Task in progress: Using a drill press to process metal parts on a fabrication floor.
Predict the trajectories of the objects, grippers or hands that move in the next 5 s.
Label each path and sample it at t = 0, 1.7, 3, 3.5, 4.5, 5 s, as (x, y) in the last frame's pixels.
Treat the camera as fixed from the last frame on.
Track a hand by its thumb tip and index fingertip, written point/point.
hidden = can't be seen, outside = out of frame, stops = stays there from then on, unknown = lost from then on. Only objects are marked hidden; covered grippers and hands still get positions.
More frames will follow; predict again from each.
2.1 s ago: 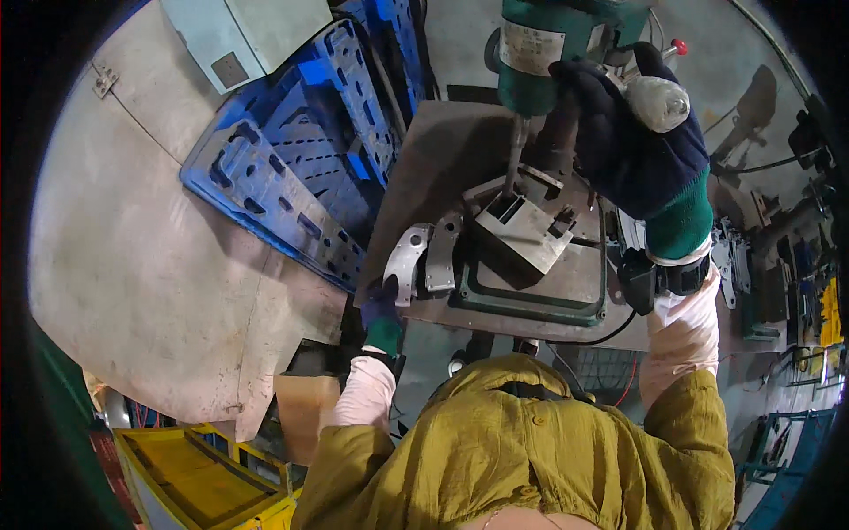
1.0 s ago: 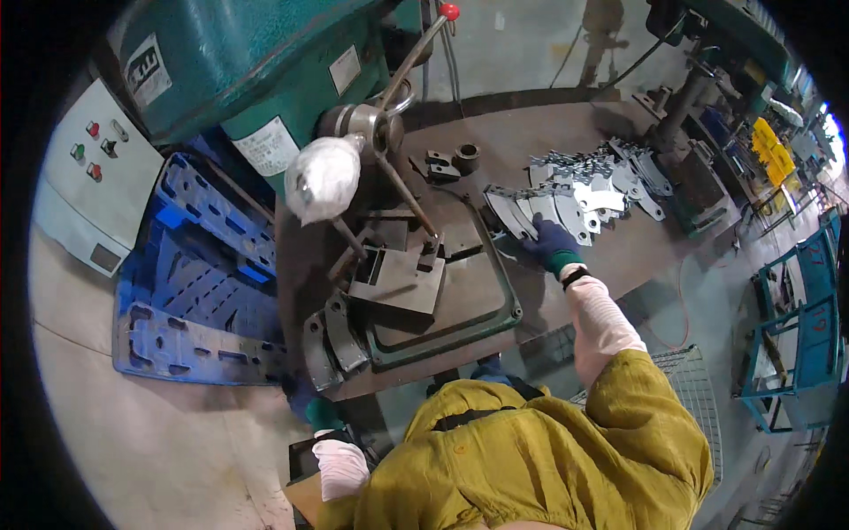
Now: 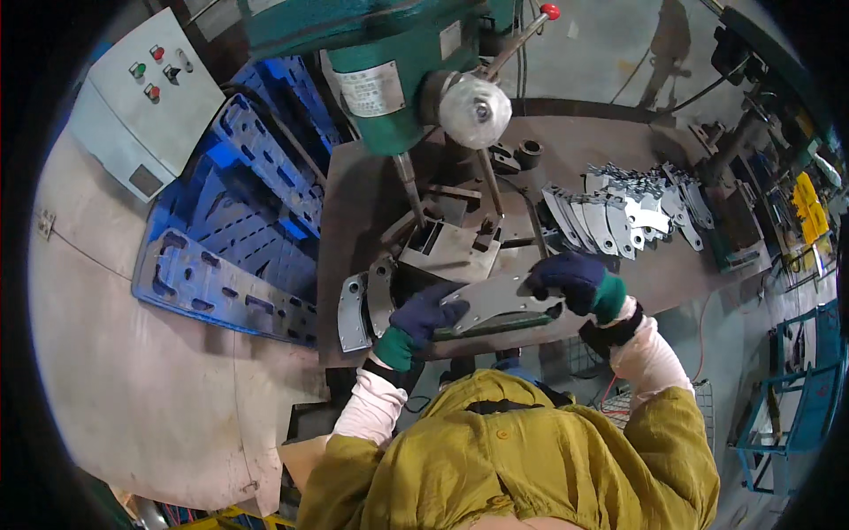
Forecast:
drill press feed handle with white wrapped grip: (474, 111) (483, 217) (507, 159) (513, 140) (475, 234) (501, 95)
curved metal plate with holes: (496, 295) (419, 254) (423, 253) (419, 254) (420, 256) (422, 261)
left hand: (464, 308)/(466, 288) (421, 269)/(425, 273) (424, 274)/(426, 274) (425, 271)/(425, 275) (426, 268)/(425, 271) (418, 285)/(425, 282)
right hand: (549, 299)/(530, 285) (465, 168)/(426, 173) (485, 174)/(492, 162) (501, 143)/(510, 122) (454, 219)/(435, 208) (467, 70)/(390, 88)

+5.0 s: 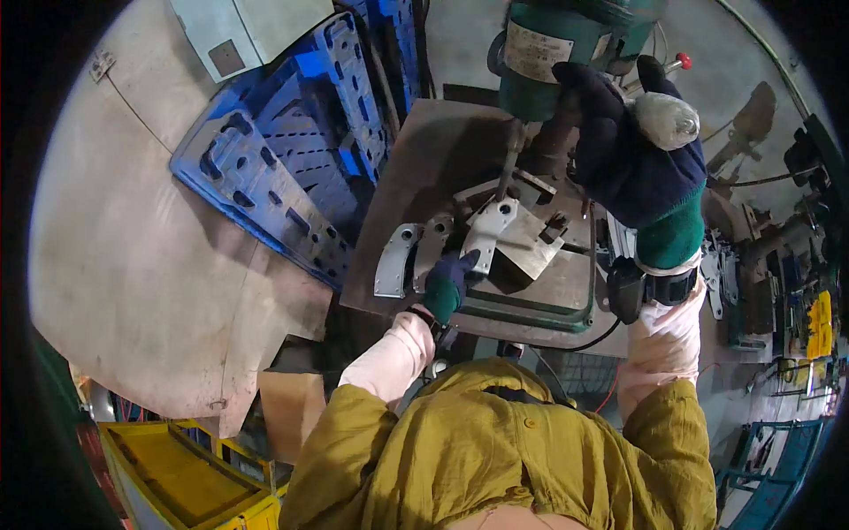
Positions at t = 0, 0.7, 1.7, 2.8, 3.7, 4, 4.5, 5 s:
drill press feed handle with white wrapped grip: (665, 119) (664, 121) (640, 116) (640, 116) (655, 120) (655, 121) (595, 205) (584, 188)
curved metal plate with holes: (487, 233) (432, 259) (426, 254) (436, 246) stops
curved metal plate with holes: hidden hidden (618, 247) (603, 283) (480, 233) (482, 226) stops
left hand: (472, 254)/(478, 254) (422, 292)/(430, 298) (411, 272)/(422, 274) (491, 290)/(501, 285) (479, 252)/(477, 252) (482, 237)/(481, 241) (482, 238)/(480, 237) (487, 244)/(480, 232)
right hand: (644, 87)/(588, 67) (654, 77)/(581, 67) (618, 279)/(638, 275) (643, 293)/(627, 298) (677, 87)/(595, 76) (659, 76)/(593, 77) (612, 158)/(572, 140) (560, 208)/(549, 195)

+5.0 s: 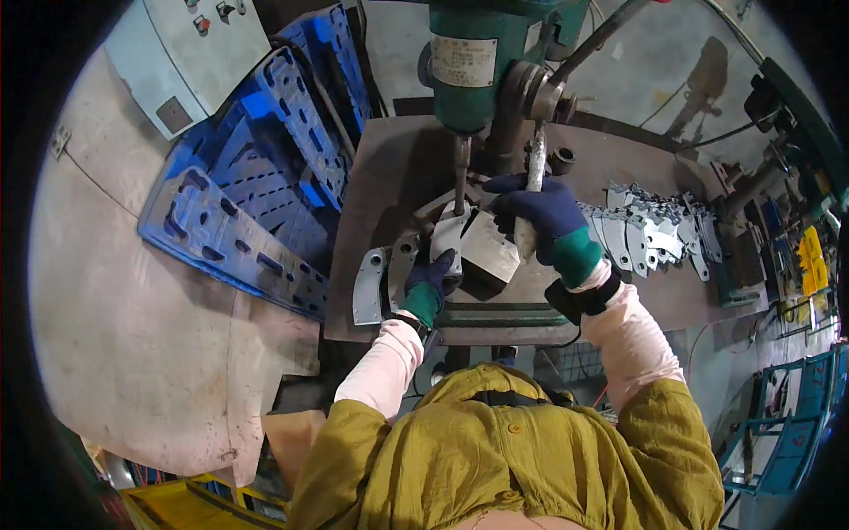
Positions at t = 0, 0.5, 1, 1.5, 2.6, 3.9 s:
drill press feed handle with white wrapped grip: (533, 183) (539, 164) (546, 159) (553, 146) (538, 185) (613, 98)
curved metal plate with holes: (448, 236) (447, 236) (447, 237) (446, 238) (449, 237) (367, 285)
left hand: (452, 256)/(444, 244) (441, 271)/(439, 267) (445, 255)/(446, 261) (447, 251)/(447, 260) (447, 248)/(454, 258) (365, 304)/(347, 306)
right hand: (511, 209)/(498, 198) (516, 182)/(516, 170) (527, 167)/(536, 157) (541, 155)/(551, 145) (519, 194)/(499, 198) (581, 193)/(540, 204)

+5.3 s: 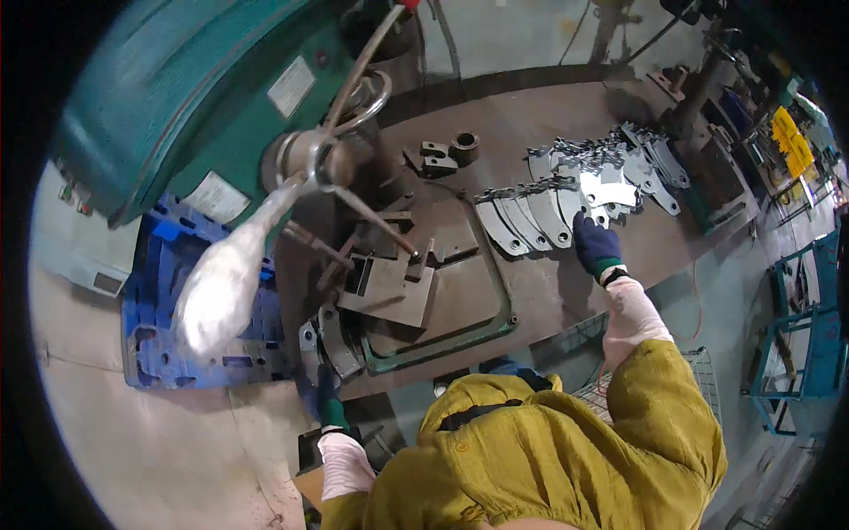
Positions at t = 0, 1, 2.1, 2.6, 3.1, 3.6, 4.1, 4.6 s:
drill press feed handle with white wrapped grip: (223, 285) (223, 285) (388, 114) (413, 251) (412, 206) (418, 179) (421, 174) (432, 129)
curved metal plate with holes: (572, 208) (416, 348) (357, 292) (355, 295) (360, 290) (362, 288) (356, 294) (352, 297)
left hand: (323, 369)/(297, 364) (419, 371)/(417, 339) (369, 300)/(371, 304) (365, 300)/(368, 302) (366, 298)/(370, 304) (375, 309)/(371, 308) (367, 304)/(369, 303) (366, 304)/(367, 306)
right hand: (584, 237)/(581, 216) (463, 310)/(428, 295) (243, 202)/(200, 268) (327, 316)/(302, 300) (358, 273)/(356, 266) (382, 224)/(389, 213) (389, 210)/(393, 194) (411, 150)/(401, 123)

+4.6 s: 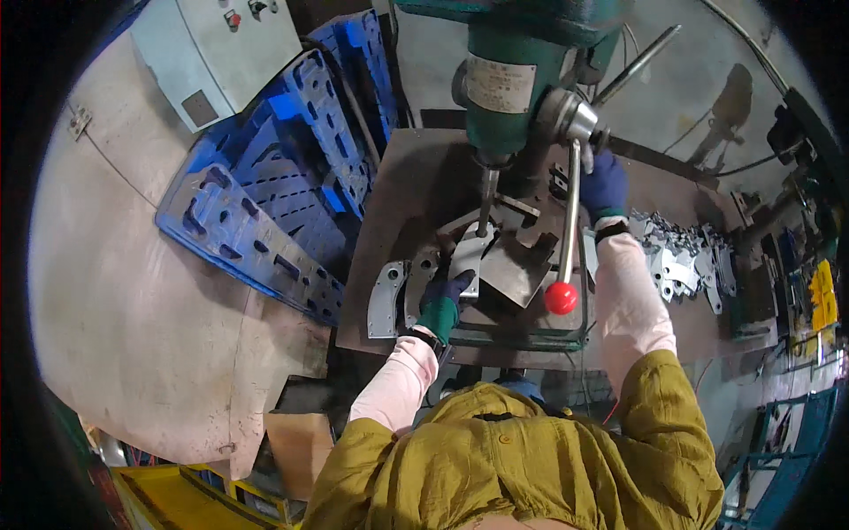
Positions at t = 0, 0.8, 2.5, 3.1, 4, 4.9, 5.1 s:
drill press feed handle with white wrapped grip: (588, 156) (560, 187) (603, 120) (603, 120) (603, 120) (603, 120) (590, 128)
curved metal plate with holes: (468, 256) (463, 256) (417, 293) (409, 292) (419, 285) stops
curved metal plate with holes: hidden hidden hidden hidden (618, 266) (465, 279) (465, 263)
left hand: (471, 270)/(462, 274) (462, 271)/(453, 280) (414, 333)/(415, 336) (404, 317)/(415, 318) (440, 344)/(441, 348) (454, 310)/(454, 305) (458, 286)/(460, 289)
right hand: (579, 163)/(582, 139) (537, 211)/(540, 201) (618, 224)/(574, 233) (637, 289)/(621, 295) (633, 281)/(637, 268) (600, 192)/(549, 192) (656, 129)/(578, 139)

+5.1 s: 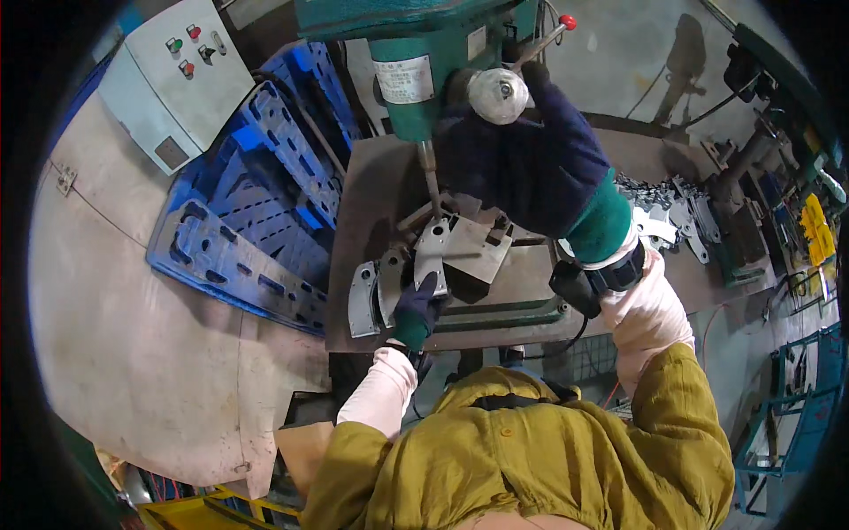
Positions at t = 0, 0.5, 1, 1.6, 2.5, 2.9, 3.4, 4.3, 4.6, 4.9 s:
drill press feed handle with white wrapped grip: (497, 95) (512, 94) (487, 219) (504, 166) (523, 144) (537, 120) (495, 189) (533, 83) stops
curved metal plate with holes: (430, 254) (430, 245) (429, 247) (430, 246) (432, 249) (434, 251) (431, 249) (367, 301) (356, 304) (356, 306)
left hand: (426, 277)/(431, 280) (430, 262)/(432, 265) (428, 262)/(426, 255) (430, 261)/(423, 268) (429, 263)/(431, 269) (431, 262)/(417, 256) (427, 258)/(430, 262) (360, 320)/(356, 318) (349, 319)/(340, 316) (360, 328)/(334, 330)
right hand: (541, 74)/(465, 105) (500, 55)/(448, 81) (471, 225)/(449, 203) (479, 189)/(483, 179) (508, 146)/(514, 133) (522, 116)/(530, 107) (465, 219)/(456, 208) (549, 202)/(524, 198) (548, 213)/(518, 228) (577, 229)/(555, 229)

